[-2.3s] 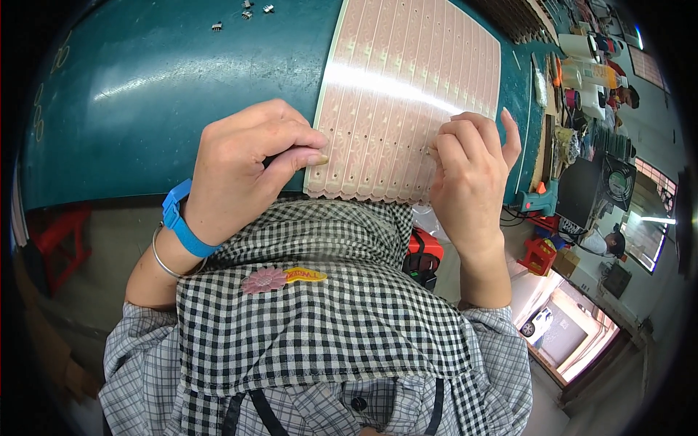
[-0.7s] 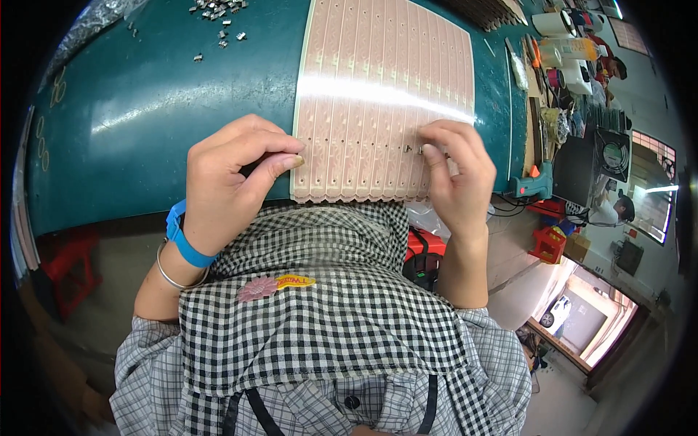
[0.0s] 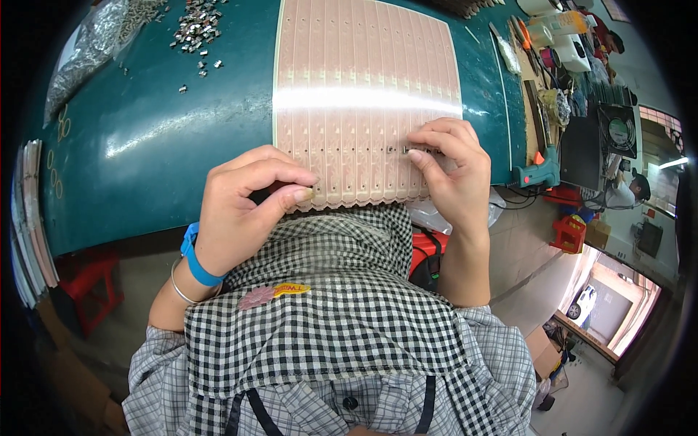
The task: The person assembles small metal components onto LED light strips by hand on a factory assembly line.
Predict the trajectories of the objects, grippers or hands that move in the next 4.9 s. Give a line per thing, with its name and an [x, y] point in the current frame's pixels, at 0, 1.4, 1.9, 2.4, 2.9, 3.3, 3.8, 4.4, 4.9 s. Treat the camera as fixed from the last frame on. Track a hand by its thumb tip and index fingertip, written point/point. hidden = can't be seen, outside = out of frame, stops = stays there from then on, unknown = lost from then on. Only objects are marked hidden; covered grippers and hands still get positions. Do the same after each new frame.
small metal component: hidden [349, 218] [467, 150] [386, 146] hidden hidden hidden hidden hidden
small metal component: hidden hidden hidden [192, 90] [225, 105] [263, 124] [331, 160] [375, 146] [374, 150]
left hand: [303, 192]/[311, 180] [342, 233]/[337, 205] [175, 83]/[177, 60] [189, 95]/[186, 80] [196, 96]/[191, 90] [230, 123]/[240, 106] [322, 165]/[330, 152] [221, 65]/[223, 50] [225, 69]/[218, 66]
right hand: [412, 155]/[416, 144] [352, 234]/[359, 225] [467, 154]/[476, 148] [390, 147]/[393, 143] [391, 148]/[393, 146] [388, 150]/[391, 142] [333, 177]/[339, 158] [385, 151]/[387, 146] [383, 151]/[384, 146]

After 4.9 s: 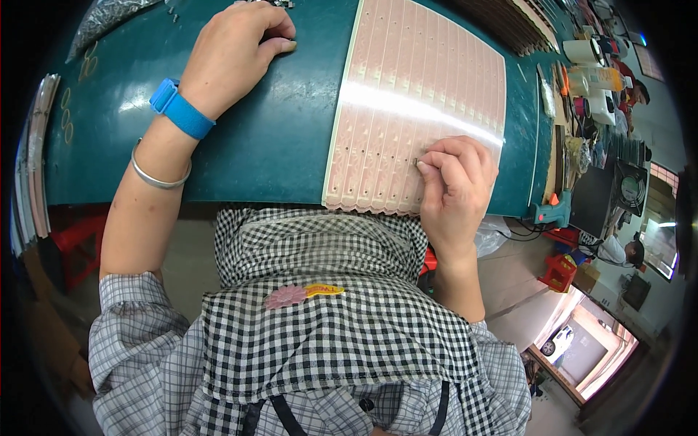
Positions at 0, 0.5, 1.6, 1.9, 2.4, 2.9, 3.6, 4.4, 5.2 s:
small metal component: hidden hidden [402, 189] [392, 194] [417, 159] [404, 157] [401, 155] hidden hidden
left hand: [288, 44]/[282, 38] [310, 53]/[312, 35] [392, 195]/[388, 181] [390, 206]/[379, 174] [272, 39]/[278, 25] [269, 45]/[267, 32] [265, 44]/[261, 41] [390, 142]/[394, 157] [288, 37]/[279, 31]
right hand: [426, 163]/[430, 160] [421, 162]/[421, 162] [402, 189]/[415, 175] [393, 199]/[403, 187] [424, 160]/[430, 155] [409, 158]/[414, 154] [413, 152]/[416, 150] [398, 165]/[409, 158] [403, 153]/[408, 150]

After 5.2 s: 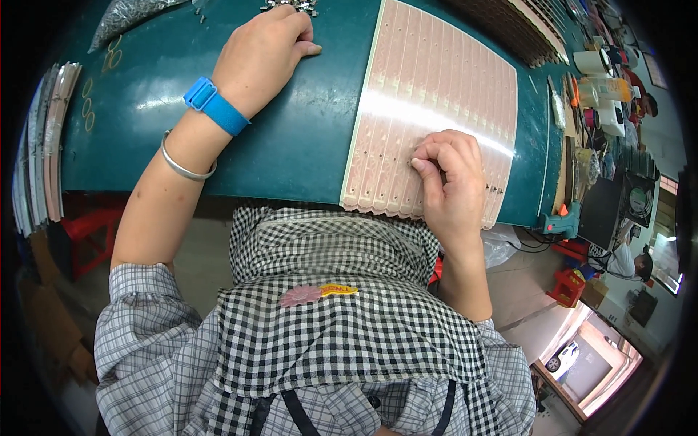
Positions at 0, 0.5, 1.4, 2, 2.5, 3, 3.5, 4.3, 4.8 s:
small metal component: hidden hidden hidden [406, 165] [399, 155] [395, 157] [390, 159] hidden hidden
small metal component: hidden hidden hidden [287, 45] [310, 69] [340, 102] [377, 146] [388, 158] [379, 155]
left hand: [311, 45]/[303, 39] [321, 48]/[318, 41] [338, 60]/[340, 49] [397, 160]/[401, 149] [294, 49]/[288, 39] [293, 51]/[283, 45] [369, 154]/[366, 130] [286, 28]/[280, 22] [302, 33]/[306, 22]
right hand: [418, 161]/[423, 158] [415, 161]/[420, 160] [409, 160]/[413, 158] [406, 169]/[419, 164] [406, 158]/[412, 155] [401, 160]/[403, 155] [400, 160]/[411, 146] [401, 160]/[407, 155] [396, 156]/[399, 151]

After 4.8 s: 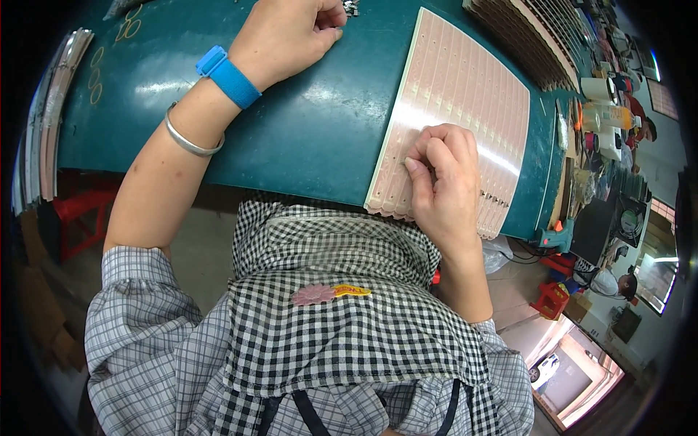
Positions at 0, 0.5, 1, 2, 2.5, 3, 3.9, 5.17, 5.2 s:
small metal component: hidden hidden [376, 138] [398, 168] [394, 154] hidden hidden hidden hidden
left hand: [337, 29]/[341, 19] [355, 60]/[363, 51] [361, 141]/[371, 132] [385, 168]/[381, 126] [354, 151]/[358, 135] [357, 154]/[359, 140] [348, 192]/[360, 142] unknown
right hand: [415, 161]/[419, 158] [416, 162]/[416, 158] [406, 161]/[407, 157] [400, 176]/[404, 167] [402, 155]/[405, 153] [401, 154]/[400, 151] [504, 199]/[504, 191] [641, 98]/[633, 83] [640, 84]/[631, 70]

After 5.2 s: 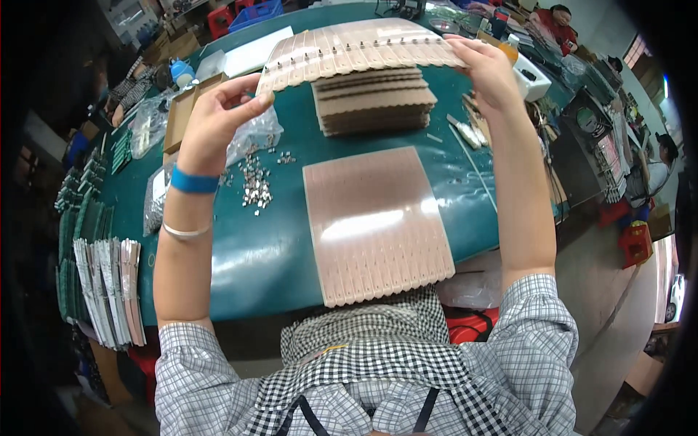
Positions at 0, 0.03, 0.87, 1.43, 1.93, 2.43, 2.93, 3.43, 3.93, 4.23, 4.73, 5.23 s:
small metal component: hidden hidden hidden hidden hidden hidden hidden [376, 314] [393, 308] [450, 245] stops
left hand: [272, 102]/[271, 81] [273, 86]/[273, 69] [308, 57]/[303, 57] [304, 66]/[293, 62] [248, 199]/[246, 194] [268, 194]/[268, 192] [362, 313]/[350, 282] [374, 318]/[360, 289] [387, 312]/[382, 287] [264, 200]/[261, 195] stops
right hand: [452, 46]/[442, 42] [443, 35]/[435, 34] [393, 37]/[395, 41] [401, 34]/[403, 34] [443, 214]/[433, 202] [447, 240]/[440, 229] [371, 310]/[363, 301] [380, 325]/[379, 315] [395, 317]/[394, 308] [454, 246]/[452, 239] [454, 241]/[456, 237] [453, 240]/[453, 236]

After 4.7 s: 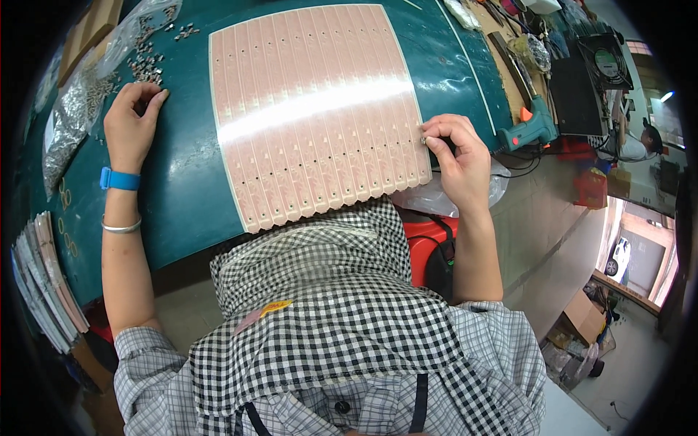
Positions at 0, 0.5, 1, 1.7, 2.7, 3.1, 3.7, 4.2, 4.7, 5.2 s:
small metal component: hidden hidden hidden [329, 171] [410, 137] [411, 138] [413, 140] hidden hidden hidden
left hand: [161, 92]/[157, 88] [160, 95]/[156, 90] [154, 100]/[151, 95] [317, 172]/[331, 172] [299, 184]/[306, 169] [299, 194]/[300, 173] [304, 194]/[310, 179] [306, 196]/[313, 183] [307, 192]/[311, 178] [318, 190]/[325, 176]
right hand: [429, 139]/[432, 134] [426, 138]/[428, 132] [422, 137]/[422, 132] [336, 184]/[335, 164] [413, 142]/[416, 134] [414, 142]/[416, 135] [421, 142]/[425, 136] [421, 142]/[425, 138] [417, 142]/[418, 140] [335, 192]/[340, 186]

